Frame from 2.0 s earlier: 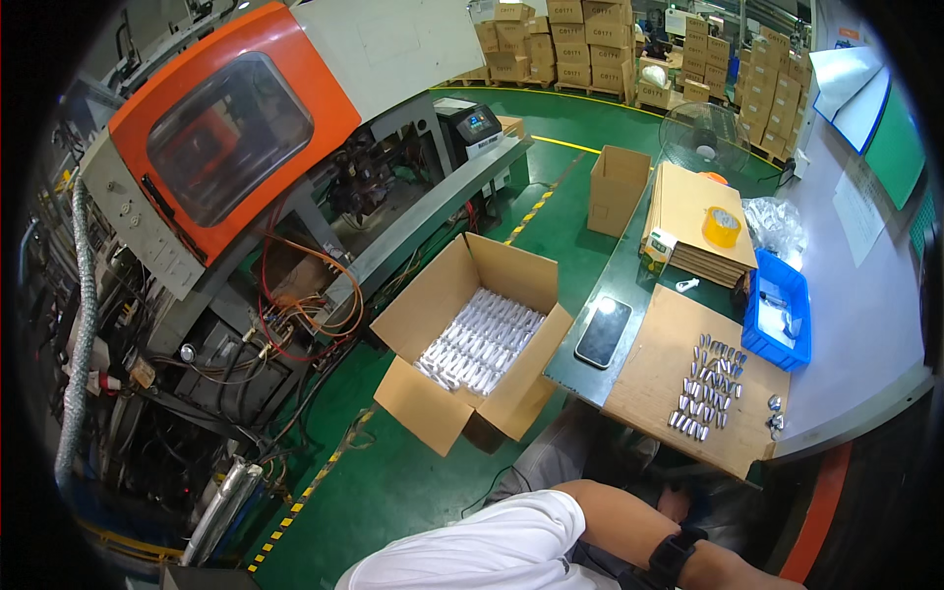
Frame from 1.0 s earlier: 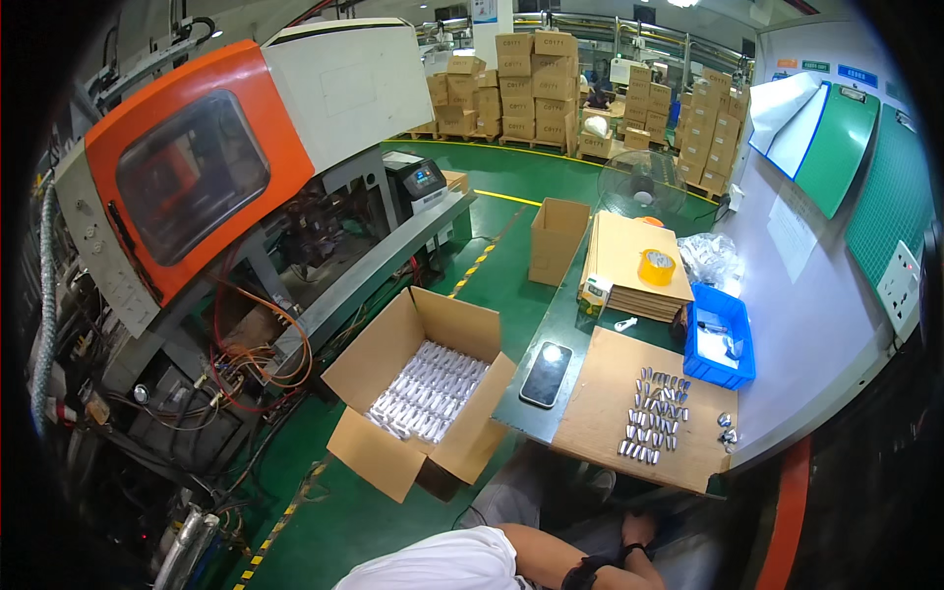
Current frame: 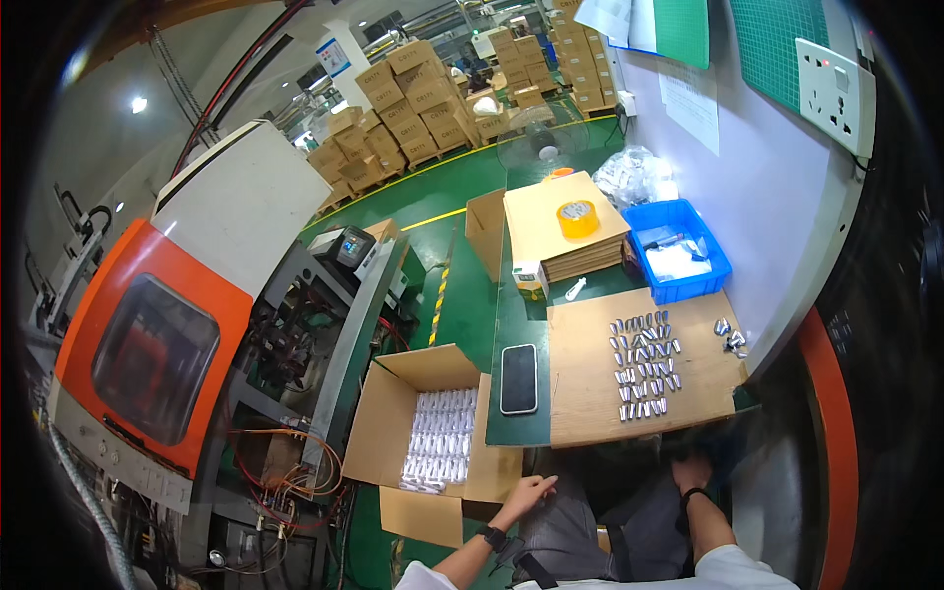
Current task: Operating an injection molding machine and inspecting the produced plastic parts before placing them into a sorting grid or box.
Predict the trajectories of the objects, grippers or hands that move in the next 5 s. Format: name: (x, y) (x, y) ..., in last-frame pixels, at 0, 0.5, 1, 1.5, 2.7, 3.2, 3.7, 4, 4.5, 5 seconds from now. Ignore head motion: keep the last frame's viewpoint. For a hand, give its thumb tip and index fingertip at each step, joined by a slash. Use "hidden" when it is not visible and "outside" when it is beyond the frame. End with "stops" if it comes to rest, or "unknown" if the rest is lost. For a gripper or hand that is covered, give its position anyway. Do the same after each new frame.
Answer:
left hand: (560, 479)/(554, 491) (572, 462)/(554, 460) (572, 465)/(551, 472) (577, 463)/(560, 469) (577, 463)/(556, 467) (571, 463)/(551, 467) (576, 473)/(569, 469) (576, 471)/(568, 469) (556, 461)/(551, 459) (561, 465)/(551, 463)
right hand: (676, 456)/(690, 445) (674, 455)/(689, 448) (678, 458)/(694, 448) (685, 450)/(695, 444) (684, 440)/(689, 438) (688, 439)/(690, 437) (694, 445)/(698, 438) (690, 444)/(693, 439) (680, 437)/(682, 431) (683, 441)/(686, 437)

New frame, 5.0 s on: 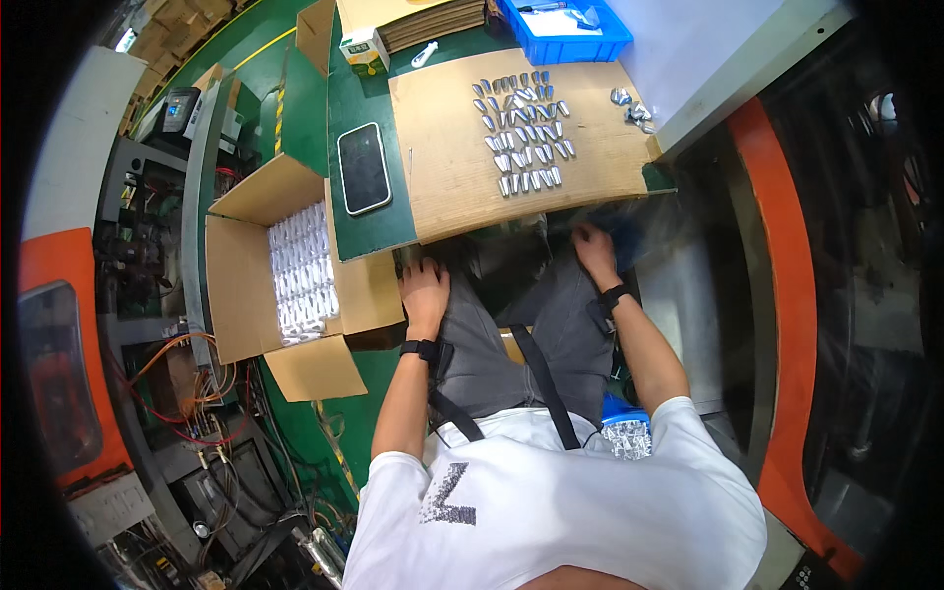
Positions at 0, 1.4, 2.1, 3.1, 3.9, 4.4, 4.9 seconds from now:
left hand: (441, 266)/(429, 265) (453, 251)/(433, 253) (408, 258)/(404, 265) (445, 239)/(424, 232) (452, 242)/(432, 235) (477, 256)/(472, 235) (471, 255)/(465, 251)
right hand: (579, 225)/(581, 222) (573, 233)/(576, 230) (570, 232)/(575, 231) (573, 235)/(576, 230) (574, 237)/(577, 232) (785, 452)/(787, 452) unknown

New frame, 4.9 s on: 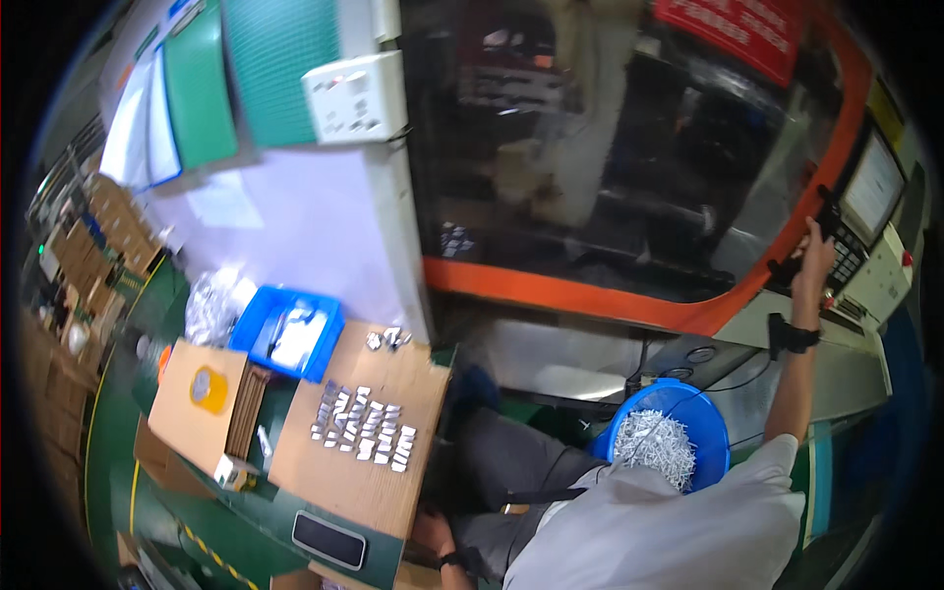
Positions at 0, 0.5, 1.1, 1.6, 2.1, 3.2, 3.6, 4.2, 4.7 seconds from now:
orange sliding machine door with window and black handle: (619, 155) (593, 171) (464, 144) (367, 85) (358, 70) (377, 60) (399, 43) (457, 175) (457, 175)
left hand: (431, 507)/(426, 509) (427, 503)/(422, 506) (575, 386)/(619, 390) (594, 358)/(652, 359) (593, 342)/(637, 345) (585, 360)/(622, 378) (587, 364)/(600, 379) (456, 534)/(457, 534) (463, 542)/(471, 554)
right hand: (811, 216)/(812, 226) (770, 201)/(770, 213) (556, 185)/(556, 194) (419, 179)/(434, 170) (403, 181)/(415, 165) (428, 183)/(439, 165) (446, 188)/(450, 164) (611, 92)/(626, 88) (617, 93)/(619, 94)

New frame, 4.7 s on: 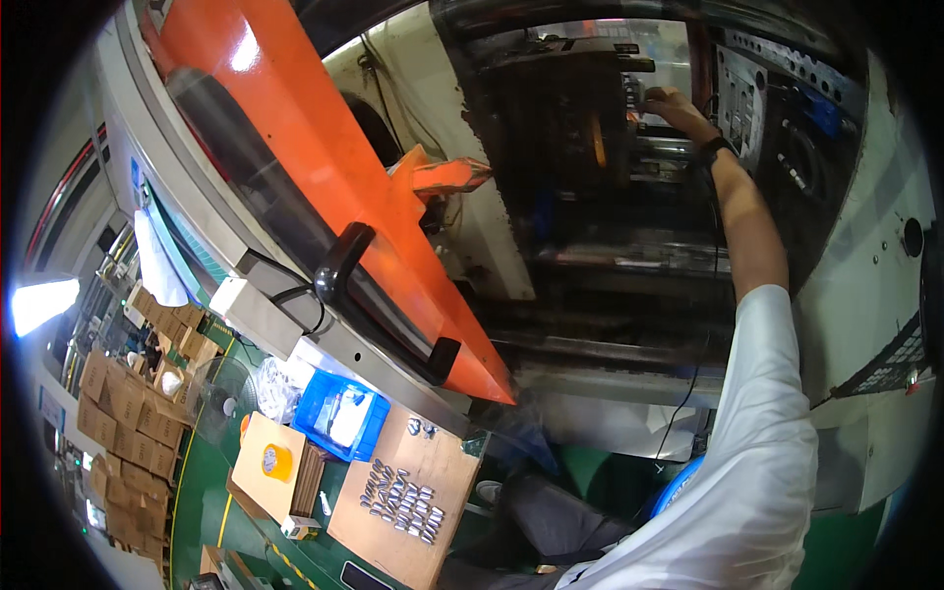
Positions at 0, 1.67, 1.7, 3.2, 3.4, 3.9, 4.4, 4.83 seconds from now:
white molded plastic part: hidden outside outside (404, 562) stops
white molded plastic part: hidden (423, 552) (425, 551) (451, 574) (449, 570) (439, 573) (452, 578) (453, 577)
white plastic runner: hidden (432, 563) (432, 561) (453, 563) (451, 558) (440, 556) (448, 563) (450, 561)
left hand: outside (449, 576)/(416, 575) (449, 575)/(416, 573) (416, 563)/(412, 569) (411, 577)/(416, 583) (457, 567)/(451, 560) (463, 575)/(458, 569) (464, 574)/(458, 568)
right hand: (642, 104)/(646, 102) outside/(428, 579) outside/(428, 578) (469, 559)/(457, 558) (471, 554)/(459, 552) (452, 561)/(437, 559) (457, 569)/(445, 565) (462, 570)/(452, 566)

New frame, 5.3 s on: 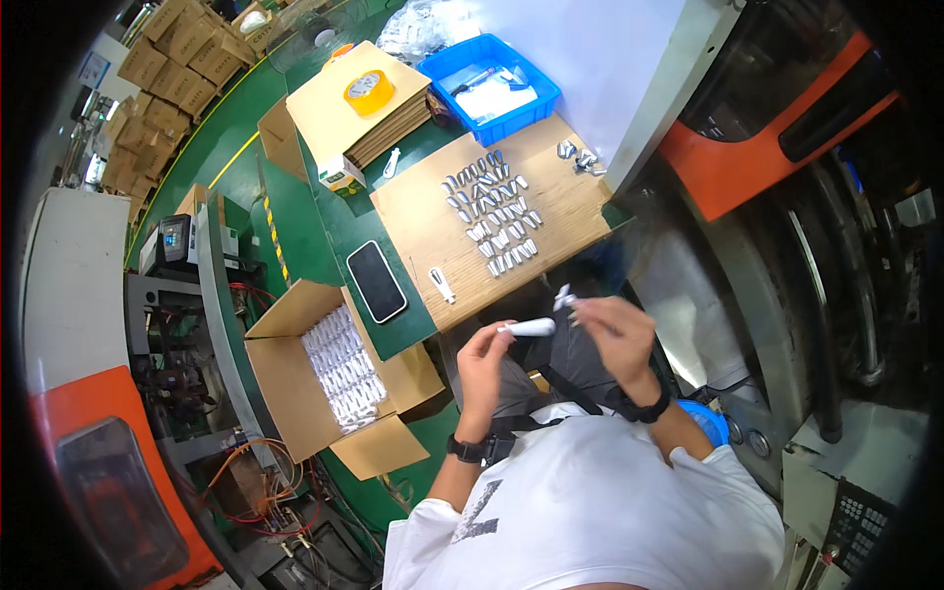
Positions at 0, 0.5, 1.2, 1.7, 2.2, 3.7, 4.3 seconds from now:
white molded plastic part: (529, 327) (468, 283) (463, 275) stops
small shiny metal insert: (531, 246) (531, 246) (531, 246) (535, 243) (534, 243) (538, 298) (542, 325)
small shiny metal insert: (524, 251) (524, 251) (524, 251) (526, 248) (527, 249) (545, 287) (561, 307)
left hand: (507, 334)/(509, 325) (464, 305)/(469, 298) (457, 321)/(469, 309) (444, 344)/(452, 331) (447, 345)/(454, 331) (533, 305)/(535, 291) (532, 311)/(549, 305)
right hand: (586, 320)/(585, 309) (712, 438)/(711, 445) (549, 260)/(562, 243) (532, 254)/(547, 231) (534, 254)/(545, 239) (553, 303)/(555, 296) (569, 317)/(573, 308)

